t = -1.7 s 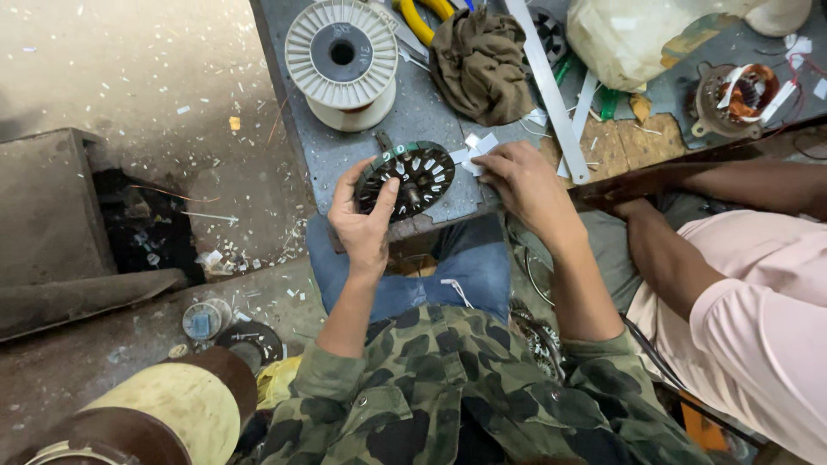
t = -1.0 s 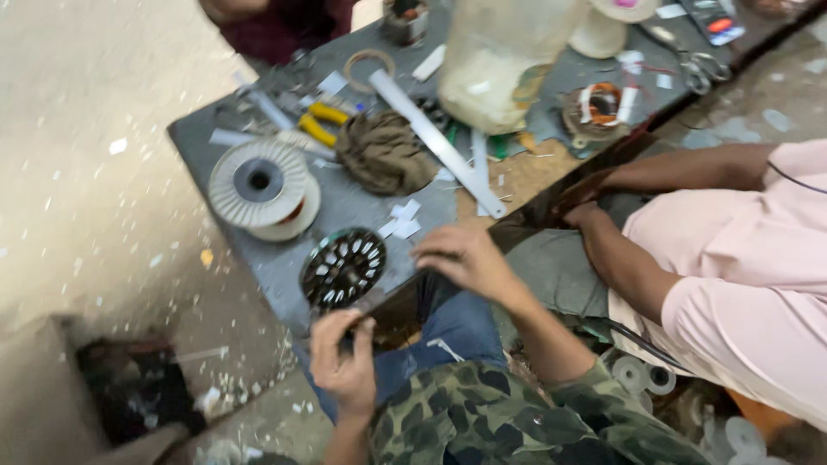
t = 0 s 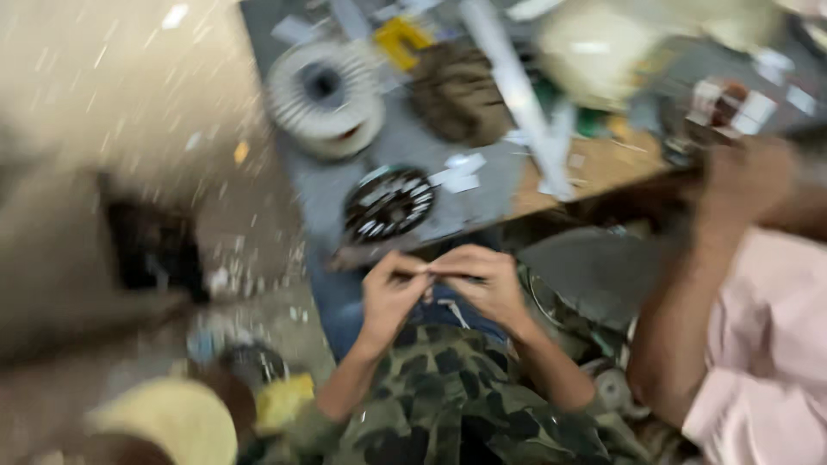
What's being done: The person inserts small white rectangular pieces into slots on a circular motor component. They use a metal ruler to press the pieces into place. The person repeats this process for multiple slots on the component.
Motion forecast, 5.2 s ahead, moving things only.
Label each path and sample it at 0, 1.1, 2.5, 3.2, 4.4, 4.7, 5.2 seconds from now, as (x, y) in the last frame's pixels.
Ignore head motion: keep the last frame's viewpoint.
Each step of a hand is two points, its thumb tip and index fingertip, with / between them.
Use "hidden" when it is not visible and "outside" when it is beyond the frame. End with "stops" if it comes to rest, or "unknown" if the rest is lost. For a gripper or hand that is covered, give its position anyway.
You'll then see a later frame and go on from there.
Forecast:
black slotted circular motor stator: (389, 204) (363, 231) (365, 221) (364, 225) (372, 223) stops
metal ruler: (516, 93) (516, 93) (516, 93) (516, 93) (383, 208) (376, 210) (398, 205)
small white rectangular insulation piece: (428, 269) (439, 277) (347, 219) hidden hidden hidden hidden
left hand: (423, 276)/(419, 270) (333, 242)/(321, 225) (329, 231)/(328, 211) (330, 228)/(330, 210) (334, 238)/(324, 222) (336, 239)/(322, 223) (319, 250)/(313, 226)
right hand: (443, 276)/(434, 263) (446, 281)/(447, 269) (360, 224)/(363, 215) (484, 191)/(493, 176) (431, 277)/(413, 251) (427, 283)/(399, 258) (446, 291)/(425, 265)

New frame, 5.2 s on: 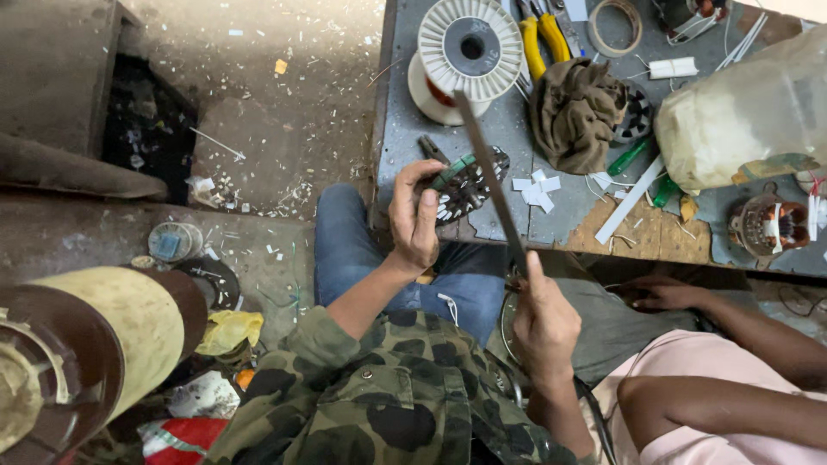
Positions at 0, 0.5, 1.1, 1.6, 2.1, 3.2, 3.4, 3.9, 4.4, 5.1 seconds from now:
metal ruler: (491, 181) (467, 210) (467, 184) (570, 148) (649, 121) (655, 147) stops
small white rectangular insulation piece: hidden hidden hidden hidden hidden (530, 226) (512, 230) (505, 253) (484, 279) (513, 236)
left hand: (429, 192)/(431, 166) (417, 192)/(423, 166) (418, 178)/(415, 148) (427, 174)/(426, 147) (424, 174)/(432, 153) (489, 245)/(490, 231) (498, 235)/(501, 222) (495, 251)/(496, 243) (461, 274)/(462, 266) (439, 190)/(444, 167)
right hand: (528, 283)/(533, 250) (522, 283)/(504, 250) (536, 287)/(523, 236) (580, 284)/(595, 252) (641, 192)/(657, 164) (538, 231)/(540, 219) (519, 238)/(521, 226) (516, 260)/(517, 246) (511, 306)/(518, 287) (517, 241)/(528, 233)

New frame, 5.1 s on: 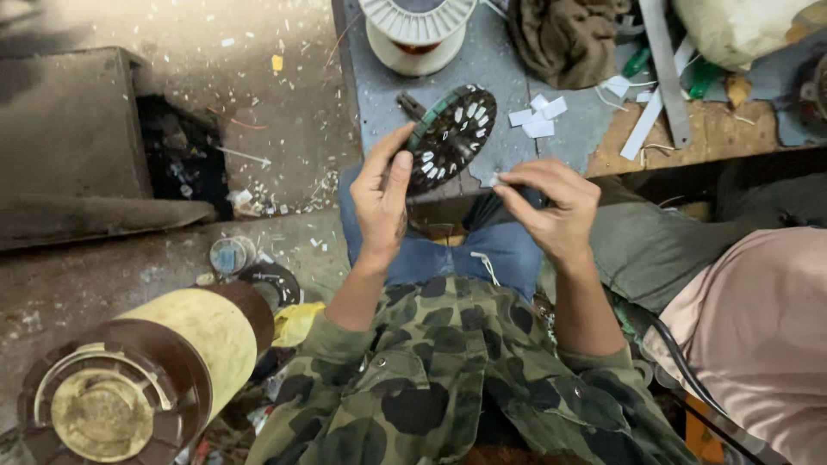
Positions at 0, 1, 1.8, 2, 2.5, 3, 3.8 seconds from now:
black slotted circular motor stator: (448, 138) (444, 146) (444, 145) (445, 147) (443, 145) (443, 143) (465, 155)
small white rectangular insulation piece: (495, 181) (430, 145) (430, 149) hidden hidden hidden hidden
small white rectangular insulation piece: hidden hidden hidden (545, 119) (540, 116) (573, 132) (545, 195)
left hand: (406, 154)/(407, 129) (413, 155)/(418, 135) (413, 157)/(416, 136) (412, 158)/(411, 134) (429, 154)/(407, 132) (429, 153)/(405, 131) (445, 178)/(414, 160)
right hand: (501, 184)/(509, 174) (440, 149)/(442, 136) (441, 153)/(447, 140) (499, 146)/(502, 134) (560, 132)/(550, 113) (571, 139)/(579, 119) (538, 207)/(544, 191)

